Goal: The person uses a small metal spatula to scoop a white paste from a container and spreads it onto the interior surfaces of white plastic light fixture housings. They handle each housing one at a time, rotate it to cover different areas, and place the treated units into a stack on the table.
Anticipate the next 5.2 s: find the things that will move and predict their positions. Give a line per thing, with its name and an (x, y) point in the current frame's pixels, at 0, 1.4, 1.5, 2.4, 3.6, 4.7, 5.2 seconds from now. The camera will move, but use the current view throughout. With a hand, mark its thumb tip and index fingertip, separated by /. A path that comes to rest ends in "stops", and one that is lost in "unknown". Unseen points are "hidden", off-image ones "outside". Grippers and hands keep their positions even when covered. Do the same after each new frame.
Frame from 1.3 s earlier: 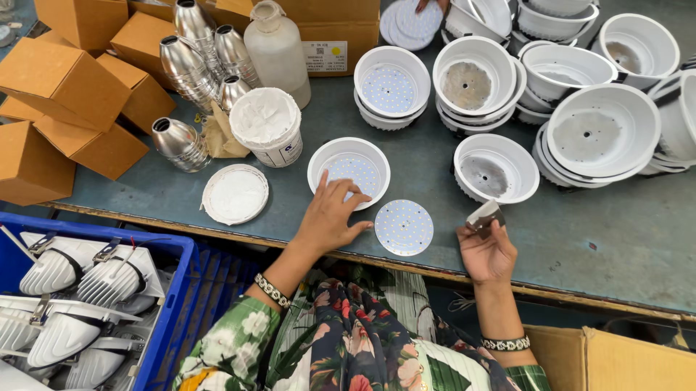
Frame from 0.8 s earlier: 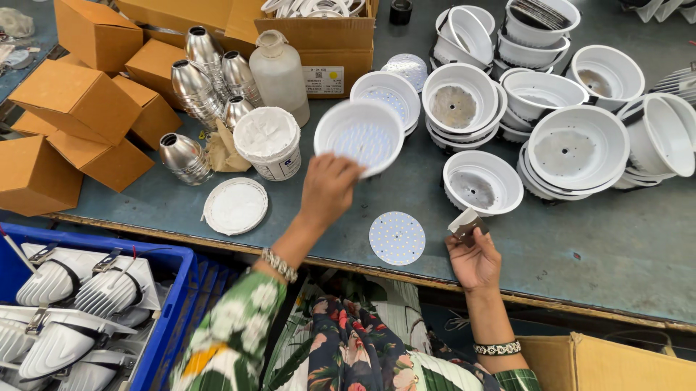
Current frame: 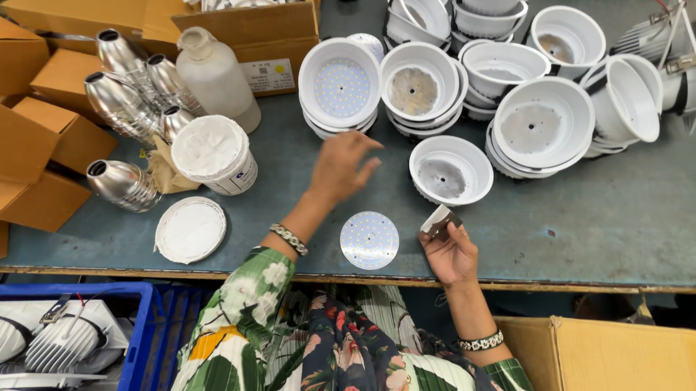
white round light housing: (450, 171) (450, 171) (450, 171) (450, 171) (450, 171) (337, 192) (335, 198)
small metal spatula: (440, 223) (244, 102) (229, 100) (245, 119) (291, 138) (339, 183) (329, 184)
left hand: (378, 166)/(378, 146) (305, 236)/(288, 219) (310, 236)/(293, 218) (317, 240)/(298, 219) (311, 240)/(293, 220) (308, 186)/(304, 181) (305, 191)/(305, 180)
right hand: (454, 225)/(449, 214) (242, 100)/(250, 91) (229, 104)/(233, 96) (244, 121)/(235, 117) (284, 128)/(284, 129) (342, 185)/(335, 179) (341, 189)/(326, 182)

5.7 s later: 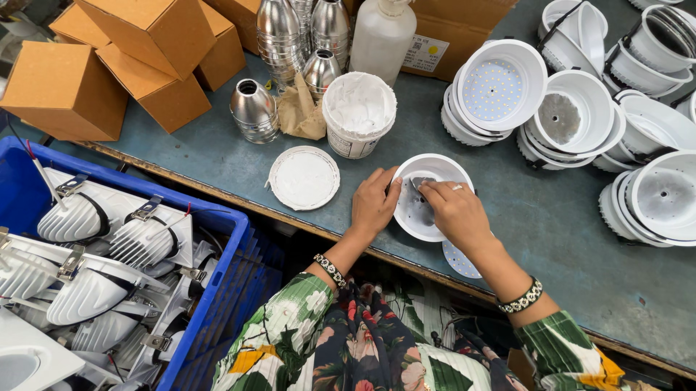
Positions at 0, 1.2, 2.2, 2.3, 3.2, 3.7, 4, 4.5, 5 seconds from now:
white round light housing: (431, 195) (428, 198) (431, 197) (431, 197) (414, 189) (418, 193) (418, 194) (423, 198) (423, 198)
small metal spatula: (421, 186) (434, 214) (409, 205) (411, 208) (466, 204) (448, 193) (427, 185) (432, 201) (423, 184)
left hand: (399, 179)/(400, 168) (395, 179)/(397, 169) (397, 178)/(399, 168) (397, 178)/(398, 168) (388, 205)/(374, 192) (386, 184)/(381, 172) (384, 187)/(380, 174) (387, 193)/(385, 177) (388, 194)/(385, 176)
right hand: (436, 199)/(423, 187) (449, 233)/(434, 215) (422, 225)/(406, 210) (427, 230)/(411, 216) (469, 206)/(466, 196) (454, 196)/(450, 186) (435, 189)/(424, 180) (452, 218)/(433, 203) (435, 197)/(425, 184)

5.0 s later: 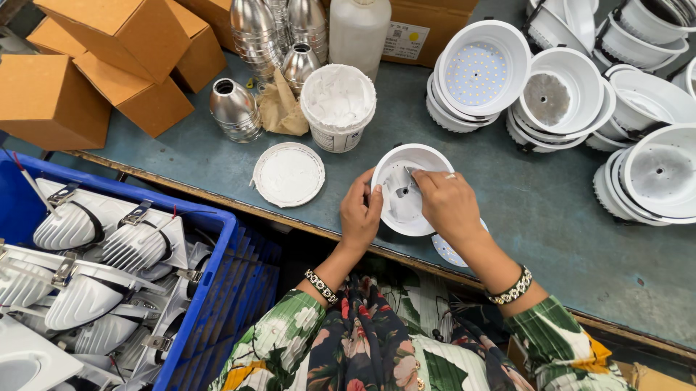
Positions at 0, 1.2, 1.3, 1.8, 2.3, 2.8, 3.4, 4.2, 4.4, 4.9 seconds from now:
white round light housing: (413, 189) (416, 190) (417, 190) (417, 191) (417, 190) (416, 190) (426, 179) stops
round LED circuit board: (450, 248) (450, 248) (450, 248) (450, 248) (450, 248) (450, 248) (450, 248) (479, 254) (510, 270) (587, 269)
small metal spatula: (413, 175) (426, 200) (428, 210) (414, 201) (407, 195) (405, 204) (534, 215) (518, 236) (521, 236) (482, 278)
left hand: (379, 187)/(375, 169) (380, 188)/(378, 170) (380, 189)/(378, 171) (382, 190)/(379, 171) (384, 189)/(382, 172) (383, 187)/(380, 170) (391, 192)/(365, 162) (424, 284)/(453, 248) (450, 303)/(481, 246) (440, 295)/(429, 190)
right hand: (426, 187)/(416, 174) (444, 212)/(427, 200) (445, 226)/(427, 211) (430, 218)/(419, 204) (419, 212)/(413, 199) (418, 221)/(408, 206) (551, 222)/(550, 211) (532, 241)/(529, 231) (538, 243)/(536, 235) (496, 290)/(499, 274)

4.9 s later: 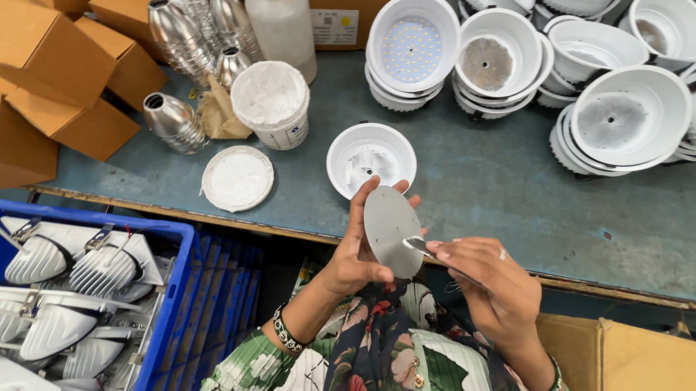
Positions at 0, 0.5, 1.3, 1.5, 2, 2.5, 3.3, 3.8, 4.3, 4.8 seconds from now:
round LED circuit board: (393, 231) (366, 238) (359, 225) (358, 221) (384, 240) (381, 246) (382, 247) (372, 239) (341, 233) (338, 234)
small metal spatula: (433, 254) (423, 256) (415, 262) (418, 263) (433, 225) (417, 222) (416, 236) (408, 239) (409, 252) (395, 255)
left hand: (391, 277)/(378, 173) (383, 284)/(373, 196) (390, 269)/(352, 200) (385, 256)/(346, 192) (394, 292)/(396, 186) (396, 304)/(396, 190) (404, 298)/(395, 188) (398, 281)/(383, 182) (317, 203)/(389, 176) (313, 197)/(380, 177)
right hand: (448, 264)/(447, 248) (436, 265)/(431, 253) (428, 278)/(423, 262) (435, 277)/(429, 263) (446, 238)/(444, 222) (428, 239)/(425, 221) (419, 251)/(420, 238) (419, 261)/(417, 245) (431, 264)/(424, 256) (417, 278)/(399, 266)

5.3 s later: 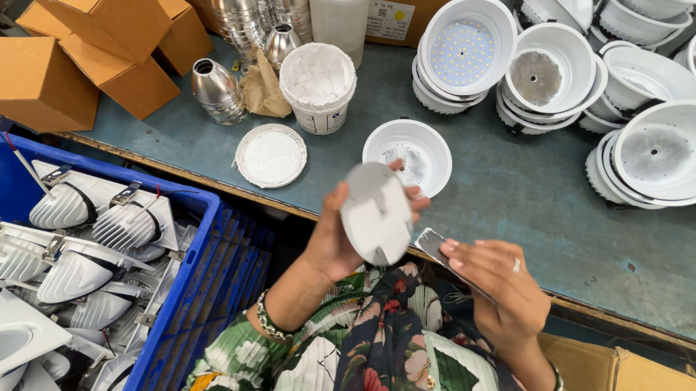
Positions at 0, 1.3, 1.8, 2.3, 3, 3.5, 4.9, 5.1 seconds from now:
round LED circuit board: (376, 214) (402, 230) (406, 232) (388, 216) (413, 233) (406, 222) (396, 231) (396, 233)
small metal spatula: (439, 251) (433, 242) (432, 253) (429, 278) (444, 225) (432, 241) (448, 229) (439, 229)
left hand: (337, 181)/(401, 164) (383, 227)/(418, 174) (388, 225)/(421, 176) (353, 188)/(406, 166) (411, 284)/(413, 170) (415, 264)/(394, 162) (356, 257)/(405, 163) (360, 268)/(404, 168)
right hand: (471, 265)/(456, 258) (446, 258)/(447, 245) (446, 267)/(448, 257) (453, 292)/(446, 282) (451, 232)/(451, 217) (435, 249)/(432, 231) (460, 239)/(458, 228) (453, 242)/(447, 228)

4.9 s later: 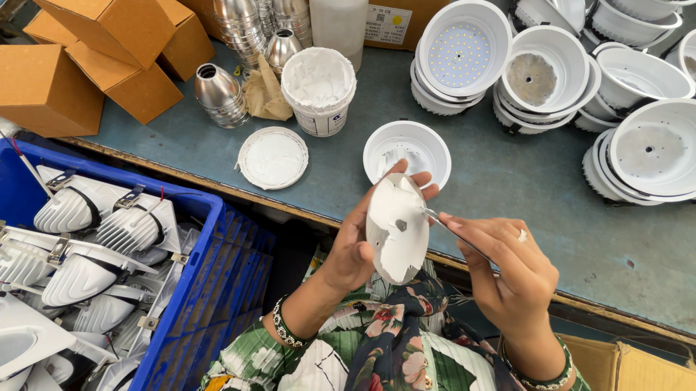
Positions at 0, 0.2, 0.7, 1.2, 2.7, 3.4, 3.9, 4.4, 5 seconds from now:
round LED circuit board: (397, 228) (397, 231) (397, 223) (398, 225) (395, 229) (388, 217) (376, 207) (384, 171) (397, 169)
small metal spatula: (448, 226) (440, 226) (444, 252) (421, 241) (425, 227) (404, 242) (393, 269) (528, 198) (497, 210)
left hand: (358, 254)/(405, 163) (363, 264)/(404, 167) (375, 262)/(398, 162) (382, 274)/(395, 163) (365, 272)/(403, 163) (364, 242)/(390, 156) (346, 229)/(373, 148) (378, 187)/(388, 121) (398, 188)/(396, 153)
right hand: (460, 236)/(458, 224) (453, 239)/(447, 225) (462, 265)/(461, 249) (441, 261)/(435, 244) (441, 239)/(438, 224) (418, 263)/(413, 245) (410, 295)/(404, 272) (547, 208)/(543, 198) (511, 213)/(509, 208)

